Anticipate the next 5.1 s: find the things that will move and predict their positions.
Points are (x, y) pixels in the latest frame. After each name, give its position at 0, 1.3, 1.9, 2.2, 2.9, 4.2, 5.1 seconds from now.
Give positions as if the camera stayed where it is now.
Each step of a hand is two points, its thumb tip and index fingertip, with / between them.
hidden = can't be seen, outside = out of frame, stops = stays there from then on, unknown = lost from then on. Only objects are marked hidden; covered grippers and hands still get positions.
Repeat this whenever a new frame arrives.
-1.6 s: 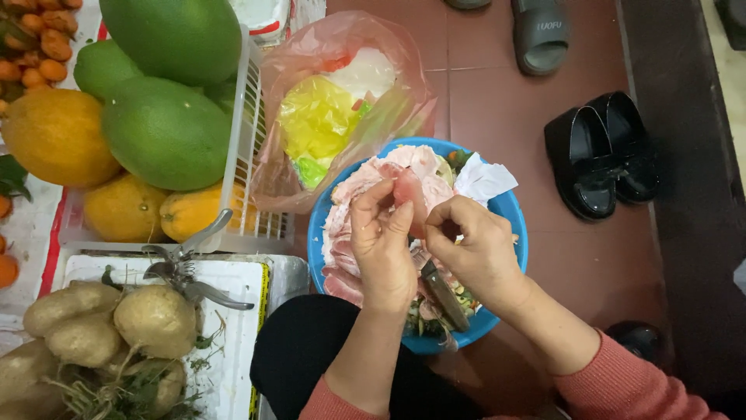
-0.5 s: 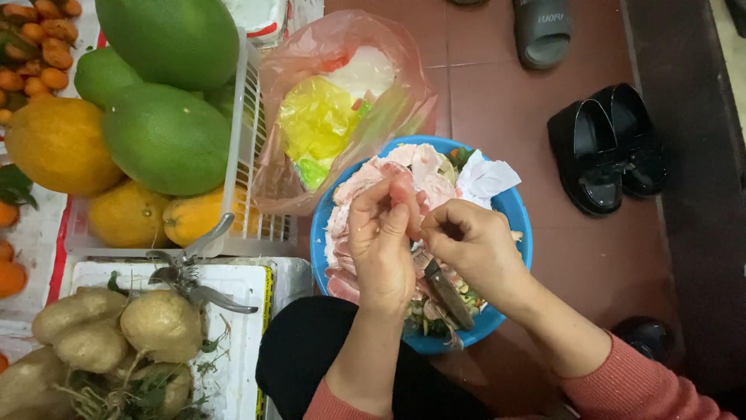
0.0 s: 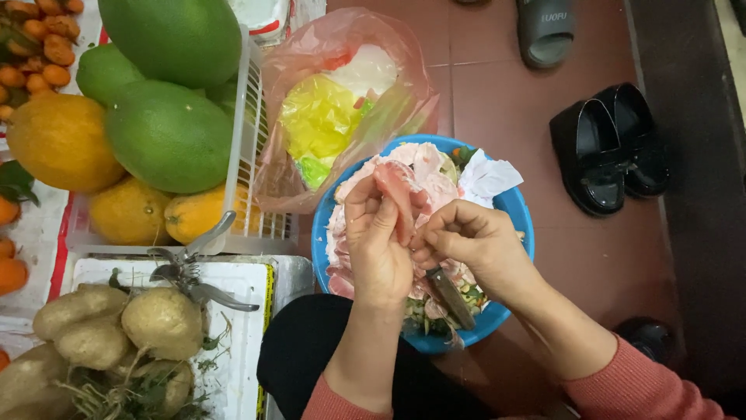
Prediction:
pink pomelo segment: (396, 198) (393, 194) (429, 209) (494, 178) (449, 224) (351, 231) (367, 223)
knife with wooden handle: (439, 281) (439, 281) (439, 281) (439, 281) (439, 281) (465, 259) (449, 312)
left hand: (390, 201)/(377, 182) (380, 197)/(375, 179) (409, 206)/(409, 183) (354, 200)/(395, 166) (437, 216)/(451, 199) (299, 192)/(355, 196) (324, 201)/(373, 224)
right hand: (431, 237)/(430, 234) (472, 238)/(475, 234) (430, 216)/(423, 199) (500, 191)/(486, 173) (447, 245)/(456, 214) (467, 281)/(466, 243) (469, 339)/(465, 267)

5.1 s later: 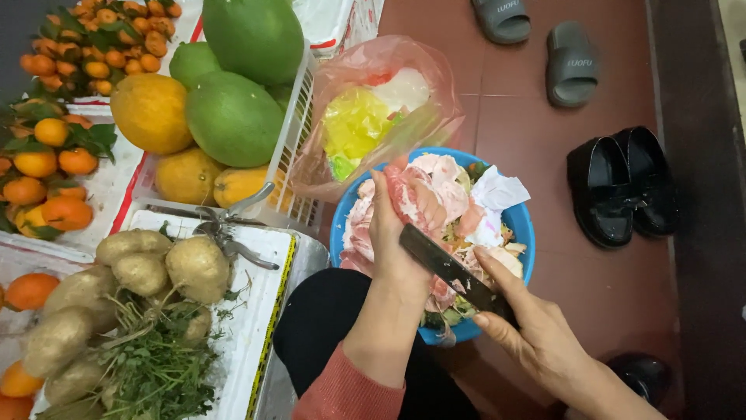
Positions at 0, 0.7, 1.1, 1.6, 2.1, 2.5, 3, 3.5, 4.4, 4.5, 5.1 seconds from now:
pink pomelo segment: (403, 196) (424, 200) (427, 205) (461, 217) (464, 231) (451, 213) (436, 206) (448, 218) hidden hidden (423, 221)
knife with wooden handle: (464, 281) (440, 258) (461, 273) (450, 252) (471, 247) (465, 266) (459, 274) (458, 267) (480, 247) (480, 244) (476, 249)
left hand: (370, 173)/(408, 198) (396, 181)/(433, 174) (405, 181)/(436, 176) (441, 195)/(470, 193) (445, 196)/(478, 192) (431, 195)/(461, 186) (463, 210)/(444, 179) (438, 202)/(449, 182) (454, 218)/(459, 190) (462, 219)/(461, 191) (390, 192)/(413, 174)
right hand: (479, 317)/(483, 256) (455, 299)/(457, 232) (482, 314)/(489, 248) (477, 299)/(476, 234) (495, 293)/(480, 243) (486, 318)/(498, 245) (474, 323)/(485, 252) (468, 320)/(480, 248) (493, 305)/(500, 244) (491, 298)/(500, 236) (471, 264)/(494, 231)

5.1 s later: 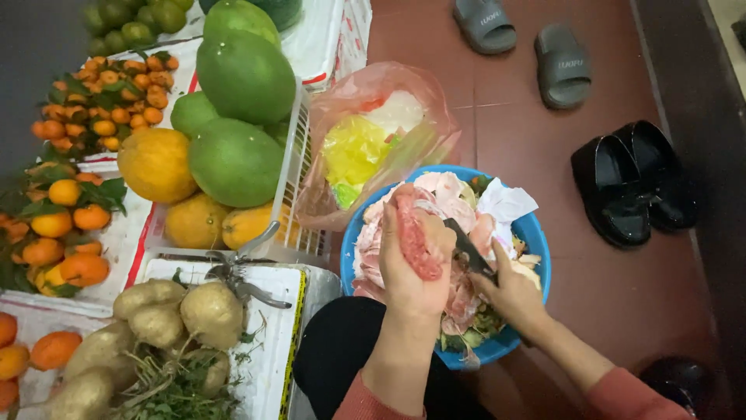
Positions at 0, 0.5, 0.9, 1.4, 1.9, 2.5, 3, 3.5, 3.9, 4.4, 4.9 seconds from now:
pink pomelo segment: (416, 237) (423, 234) (466, 230) outside outside outside outside hidden hidden hidden hidden
knife with wooden handle: (477, 259) (464, 291) (464, 291) (464, 291) (464, 291) (464, 291) (464, 291) (464, 291) (445, 279) (471, 243) (473, 238)
left hand: (383, 211)/(402, 192) (399, 207)/(413, 196) (446, 209)/(458, 187) (459, 222)/(456, 195) outside outside (727, 367)/outside (384, 259)/(382, 245) (392, 253)/(386, 233) (430, 225)/(429, 217) (385, 275)/(388, 257)
right hand: (473, 274)/(493, 240) (473, 261)/(476, 253) (469, 236)/(468, 210) outside outside outside outside (479, 310)/(476, 264) (462, 305)/(468, 278) (494, 269)/(503, 241) (476, 262)/(484, 234)

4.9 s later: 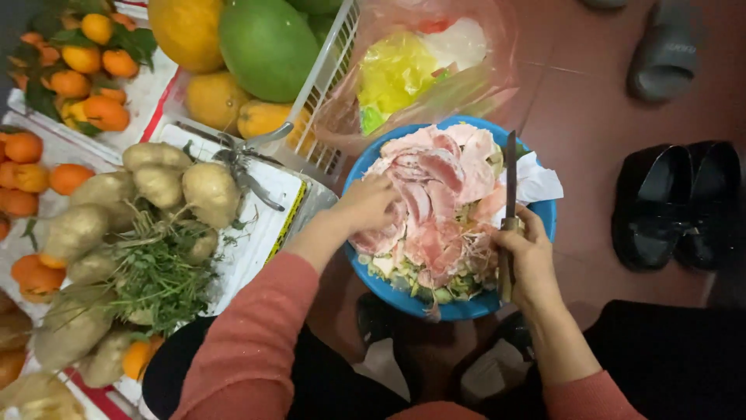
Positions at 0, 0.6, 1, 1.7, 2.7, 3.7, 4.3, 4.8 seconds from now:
knife with wooden handle: (509, 210) (515, 235) (481, 276) (478, 370) (494, 385) (504, 251) (464, 297) (457, 293)
pink pomelo segment: hidden hidden (382, 215) (406, 258) (475, 304) (442, 330) (415, 212) (424, 213)
left hand: (390, 213)/(399, 196) (379, 219)/(392, 196) (372, 207)/(377, 188) (378, 239)/(393, 221) (455, 287)/(471, 264) (450, 279)/(464, 302) (402, 202)/(422, 236) (410, 207)/(436, 202)
right hand: (493, 234)/(511, 208) (490, 262)/(507, 209) (472, 285)/(476, 224) (482, 374)/(485, 300) (502, 380)/(500, 310) (511, 234)/(491, 212) (479, 328)/(489, 265) (464, 326)/(474, 263)

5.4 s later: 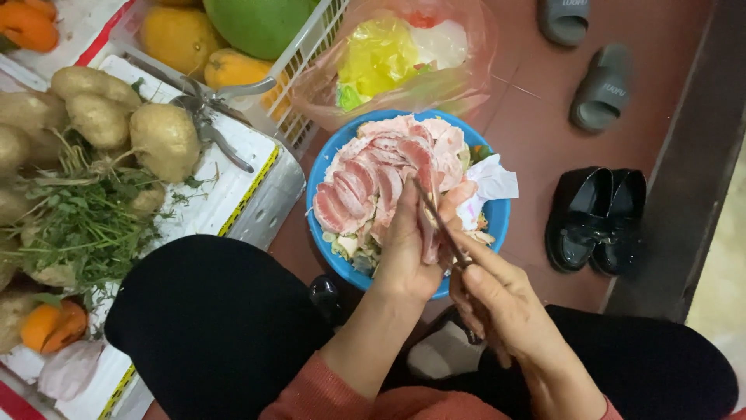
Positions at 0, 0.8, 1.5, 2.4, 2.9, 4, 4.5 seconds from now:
knife with wooden handle: (452, 245) (437, 237) (482, 258) stops
pink pomelo segment: (425, 210) (397, 207) (431, 209) (428, 210) (448, 221) (451, 217) (443, 206)
left hand: (408, 180)/(456, 193) (367, 176)/(395, 181) (428, 190)/(437, 168) (386, 165)/(428, 200) (423, 191)/(446, 176) (441, 204)/(456, 182) (449, 199)/(439, 167)
right hand: (469, 269)/(445, 231) (444, 230)/(446, 231) (436, 250)/(435, 250) (453, 245)/(450, 235) (472, 214)/(468, 200) (489, 229)/(480, 233) (440, 248)/(441, 246)

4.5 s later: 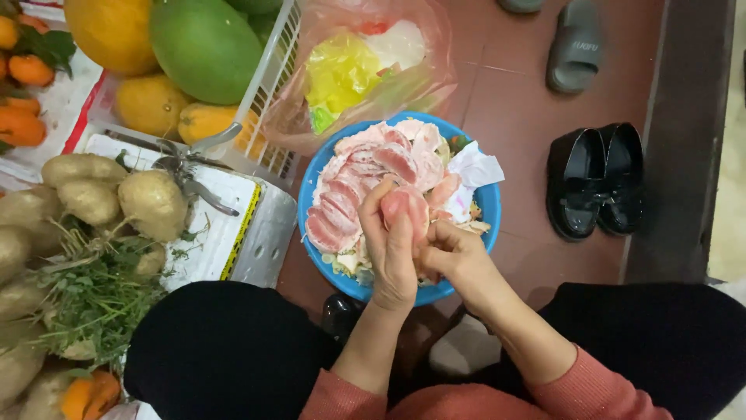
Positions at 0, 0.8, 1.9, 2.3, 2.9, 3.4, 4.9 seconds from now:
pink pomelo segment: (406, 216) (391, 214) (417, 228) (418, 227) (402, 220) (433, 210) (429, 222)
left hand: (402, 210)/(390, 181) (351, 193)/(363, 172) (414, 195)/(411, 176) (410, 205)/(415, 190) (399, 200)/(386, 194) (431, 215)/(422, 188) (420, 210)/(430, 190)
right hand: (415, 255)/(417, 253) (421, 254)/(418, 246) (474, 227)/(472, 157) (452, 204)/(459, 197) (430, 221)/(429, 184) (455, 203)/(460, 161) (447, 214)/(444, 207)

